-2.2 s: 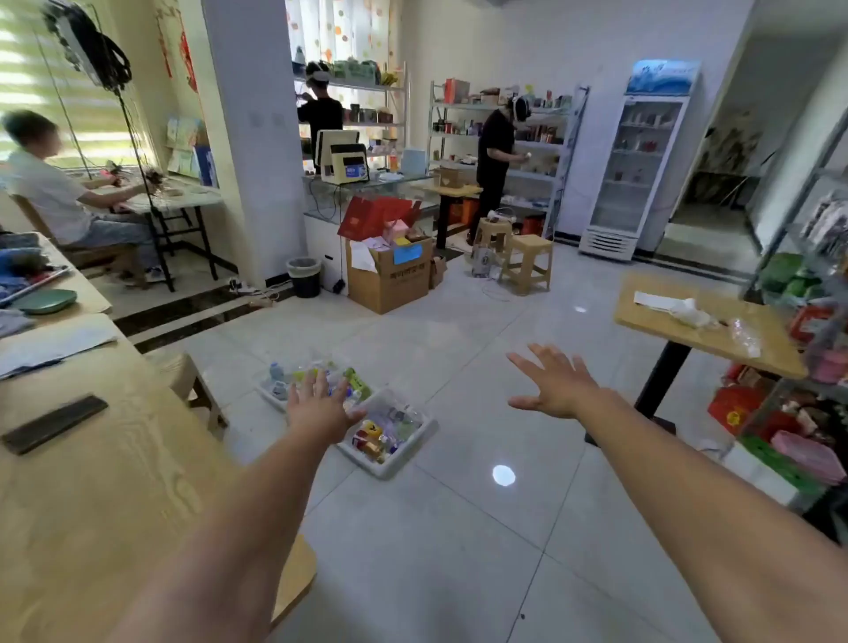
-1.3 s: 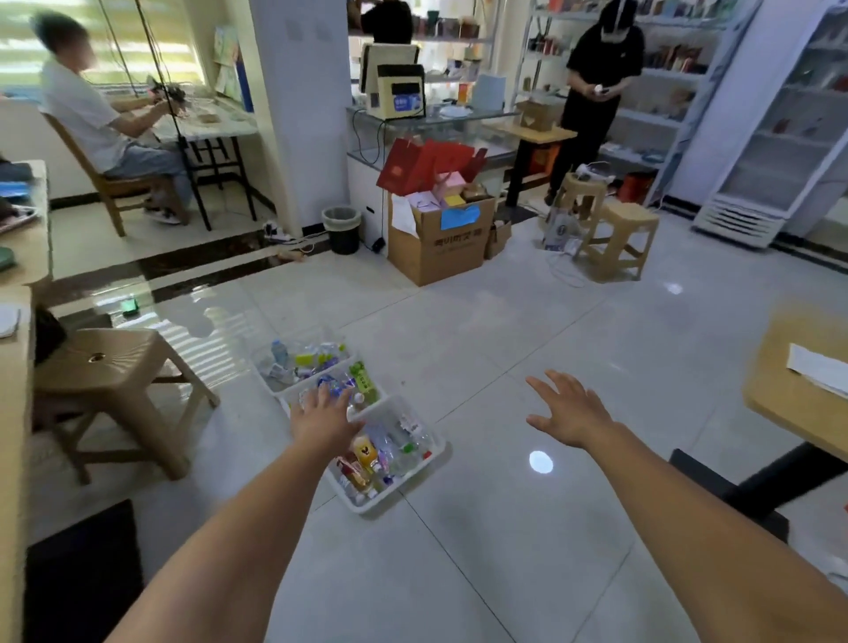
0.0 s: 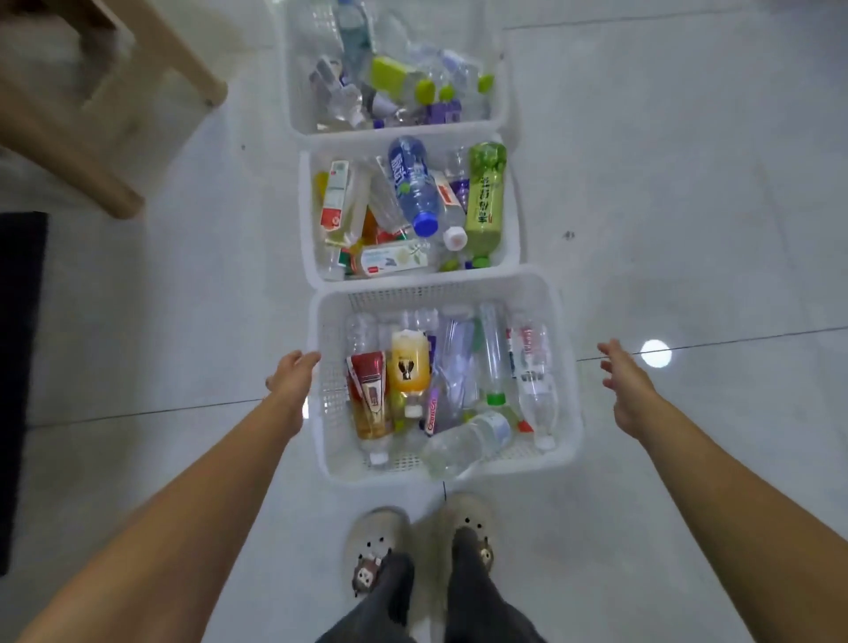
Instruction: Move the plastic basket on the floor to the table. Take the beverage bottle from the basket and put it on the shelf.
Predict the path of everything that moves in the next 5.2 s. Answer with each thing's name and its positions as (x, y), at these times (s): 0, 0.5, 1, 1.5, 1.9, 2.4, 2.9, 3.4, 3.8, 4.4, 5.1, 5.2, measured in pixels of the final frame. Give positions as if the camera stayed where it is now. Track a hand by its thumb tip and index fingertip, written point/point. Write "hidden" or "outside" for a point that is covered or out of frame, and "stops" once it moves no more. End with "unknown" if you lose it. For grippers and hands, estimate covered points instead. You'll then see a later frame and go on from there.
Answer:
left hand: (317, 350)/(302, 353) (309, 339)/(338, 355) (250, 316)/(278, 336) unknown
right hand: (610, 338)/(598, 347) (555, 326)/(546, 354) (610, 334)/(594, 361) unknown

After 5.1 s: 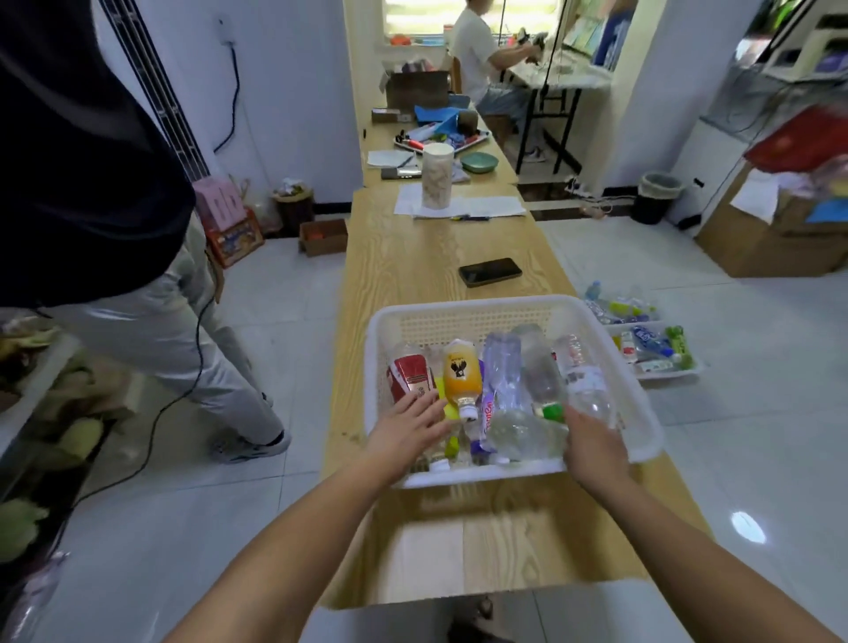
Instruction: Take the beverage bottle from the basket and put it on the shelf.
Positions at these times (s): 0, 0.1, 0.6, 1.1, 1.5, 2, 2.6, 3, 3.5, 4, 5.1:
amber tea bottle with red label: (413, 387) (413, 387) (413, 387) (436, 408) (421, 402) (411, 314) (425, 309) (445, 312) (515, 312) outside hidden
clear water bottle with lime cap and blue-white label: (525, 435) (525, 435) (519, 436) (521, 435) (526, 441) (518, 437) (540, 392) (571, 378) (698, 368) outside hidden
left hand: (415, 436)/(455, 408) (413, 440)/(445, 408) (406, 418)/(448, 381) (396, 391)/(428, 349) (412, 386)/(443, 368) (429, 355)/(393, 329) (454, 328)/(448, 345) (483, 329)/(484, 342) (542, 348)/(537, 339) outside unknown
right hand: (574, 435)/(558, 412) (566, 436)/(556, 415) (566, 448)/(555, 417) (537, 413)/(554, 431) (516, 404)/(554, 423) (500, 398)/(547, 416) (527, 374)/(550, 411) (585, 370)/(595, 365) (596, 404)/(664, 364) outside unknown

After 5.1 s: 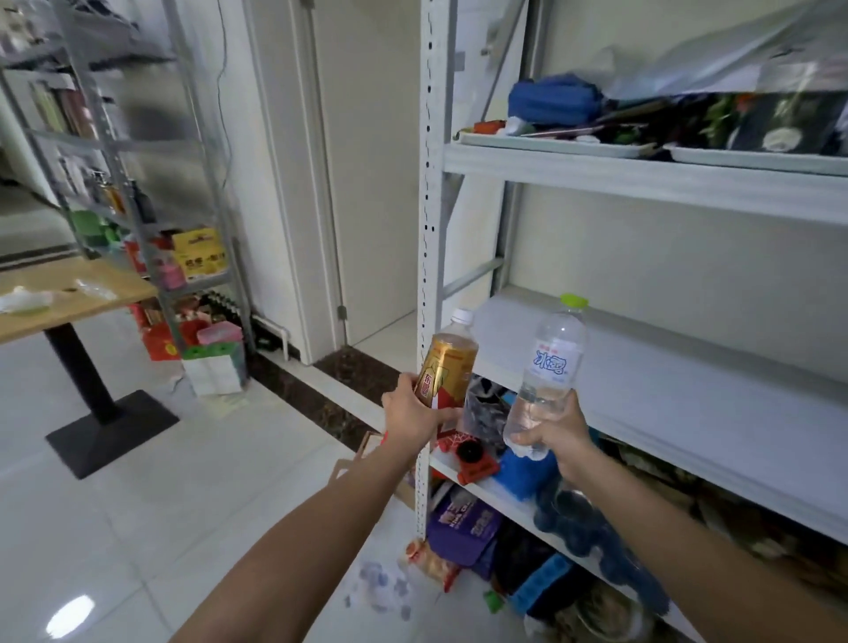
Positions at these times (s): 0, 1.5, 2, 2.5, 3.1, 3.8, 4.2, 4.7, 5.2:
amber tea bottle with red label: (447, 367) (476, 317) (472, 311) (469, 315) (467, 317) (475, 318) (475, 318) hidden hidden
clear water bottle with lime cap and blue-white label: (547, 375) (545, 305) (530, 300) (519, 297) (511, 303) (512, 302) hidden hidden hidden
left hand: (463, 411)/(425, 383) (498, 335)/(472, 320) (493, 328)/(469, 313) (489, 330)/(465, 316) (486, 334)/(462, 320) (449, 387)/(424, 343) (170, 554)/(98, 510) unknown
right hand: (513, 444)/(540, 393) (522, 352)/(546, 327) (508, 345)/(531, 330) (503, 346)/(518, 325) (493, 350)/(509, 328) (494, 380)/(524, 357) (251, 499)/(280, 429) unknown

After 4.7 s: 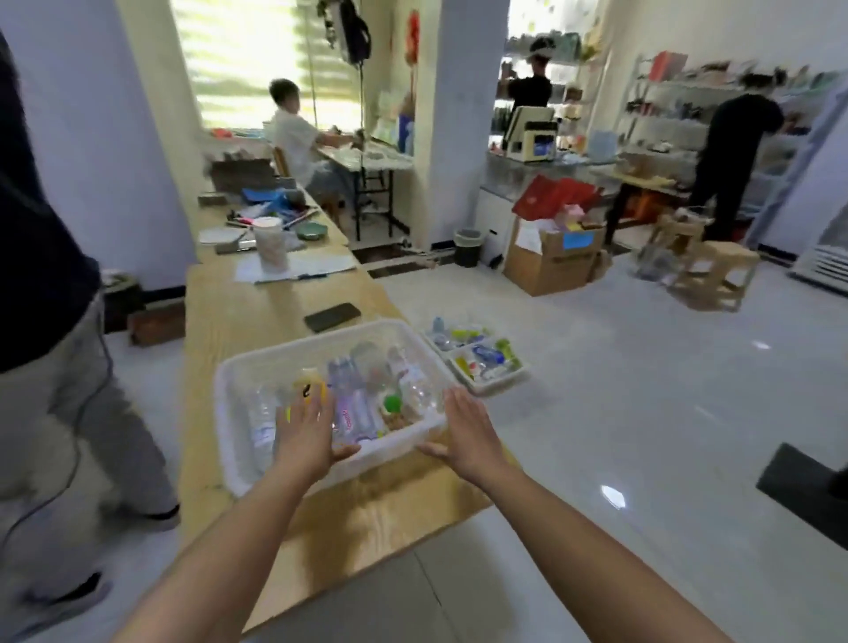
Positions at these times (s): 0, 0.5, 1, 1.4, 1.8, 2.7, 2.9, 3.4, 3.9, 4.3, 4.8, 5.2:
small clear water bottle with white cap: (262, 424) (262, 424) (262, 424) (262, 424) (259, 433) (250, 423) (247, 411) (251, 394) (262, 394) (273, 385) (308, 347) (415, 342)
purple-tinted Ganten water bottle: (351, 400) (351, 400) (351, 400) (351, 400) (351, 400) (350, 407) (325, 365) (336, 371) (337, 372) (336, 370) (362, 353) (474, 358)
left hand: (361, 439)/(330, 384) (293, 430)/(274, 392) (270, 426)/(270, 378) (268, 435)/(245, 419) (275, 451)/(251, 444) (259, 424)/(244, 443) (240, 404)/(219, 408) (249, 359)/(227, 364) (269, 405)/(249, 382) (274, 395)/(256, 383) (301, 344)/(292, 342) (413, 345)/(411, 350)
right hand: (413, 438)/(447, 382) (369, 407)/(381, 362) (372, 385)/(325, 384) (352, 380)/(316, 378) (351, 378)/(316, 376) (357, 394)/(324, 385) (336, 382)/(320, 359) (325, 367)/(330, 373) (323, 390)/(347, 379) (326, 383)/(343, 384) (357, 340)/(347, 360) (465, 362)/(462, 356)

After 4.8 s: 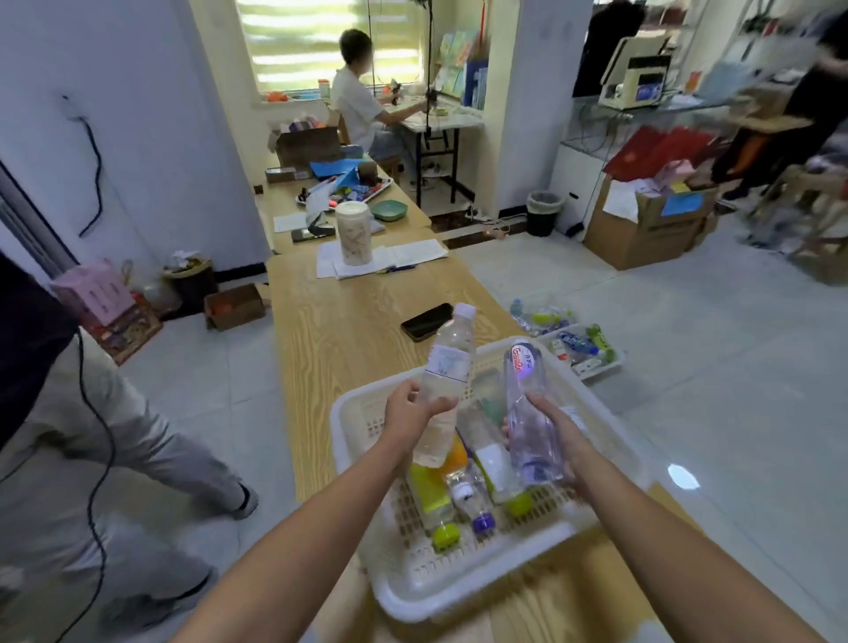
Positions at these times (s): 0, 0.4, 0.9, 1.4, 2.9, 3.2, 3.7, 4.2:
small clear water bottle with white cap: (444, 384) (635, 417) hidden hidden hidden hidden hidden hidden
purple-tinted Ganten water bottle: (530, 411) (737, 456) hidden hidden hidden hidden hidden hidden
left hand: (455, 399)/(439, 393) (646, 435)/(645, 443) unknown
right hand: (524, 394)/(505, 415) (733, 468)/(708, 445) unknown

